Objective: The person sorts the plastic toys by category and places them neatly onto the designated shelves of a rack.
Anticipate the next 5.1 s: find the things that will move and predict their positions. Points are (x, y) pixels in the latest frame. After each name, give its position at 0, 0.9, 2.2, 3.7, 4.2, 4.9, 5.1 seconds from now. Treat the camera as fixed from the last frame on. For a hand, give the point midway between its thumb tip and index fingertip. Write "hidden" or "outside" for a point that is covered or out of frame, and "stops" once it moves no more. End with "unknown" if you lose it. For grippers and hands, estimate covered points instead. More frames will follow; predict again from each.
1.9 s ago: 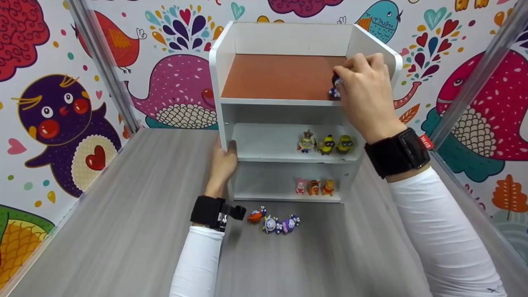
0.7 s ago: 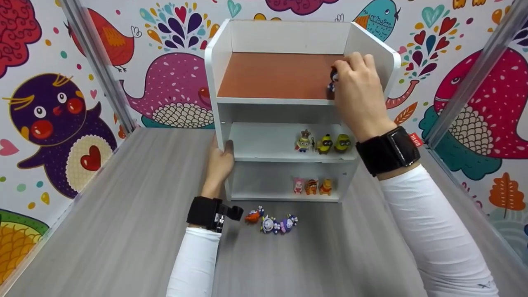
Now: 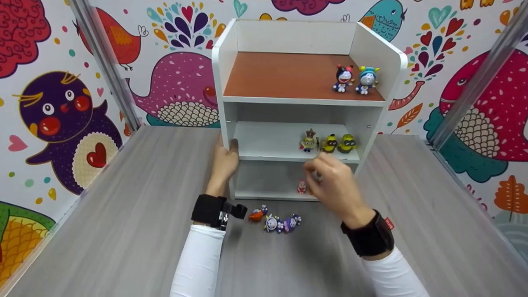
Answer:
purple figurine with pink crest: (290, 224) (290, 224) (293, 224) (305, 187) (327, 99) (322, 81) (322, 80)
right hand: (306, 174) (293, 222) (294, 227) (299, 189) (327, 100) (320, 76) (320, 75)

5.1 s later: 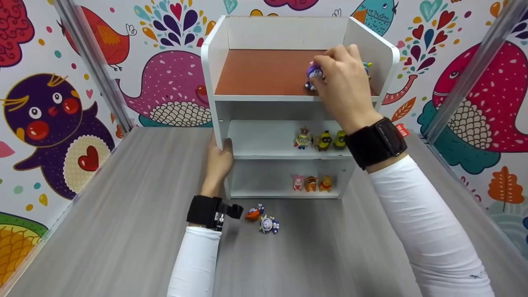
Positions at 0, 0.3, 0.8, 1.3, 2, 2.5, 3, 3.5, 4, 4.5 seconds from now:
white figurine with yellow horns: (268, 224) (268, 224) (268, 224) (268, 224) (268, 224) (267, 225) (264, 225) (266, 221) (268, 215) (271, 211)
right hand: (313, 72) (314, 70) (314, 69) (321, 75) (269, 221) (272, 238) (268, 228) (266, 227) (269, 219) (269, 218)

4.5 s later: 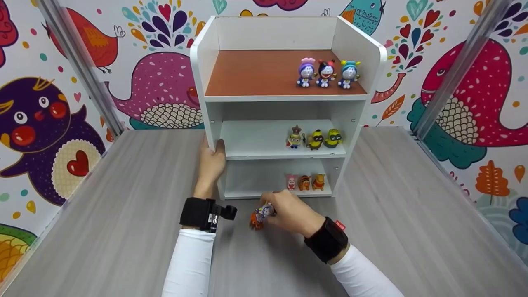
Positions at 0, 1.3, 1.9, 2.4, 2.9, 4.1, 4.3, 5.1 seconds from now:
white figurine with yellow horns: (266, 211) (291, 145) (292, 81) (286, 78) (286, 76) stops
right hand: (264, 218) (288, 147) (289, 78) (282, 76) (284, 73) (306, 86) (304, 135) (252, 229)

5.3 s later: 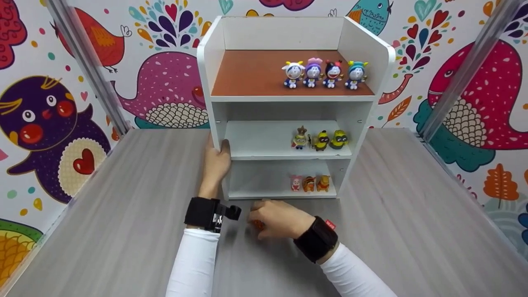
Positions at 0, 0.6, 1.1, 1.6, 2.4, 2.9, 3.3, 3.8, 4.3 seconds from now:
orange-hooded figurine: (258, 224) (260, 222) (266, 222) (267, 215) (267, 205) (270, 185) (283, 126) (272, 81) (269, 79)
right hand: (256, 235) (260, 224) (269, 222) (263, 218) (262, 209) (264, 186) (281, 134) (269, 78) (266, 73)

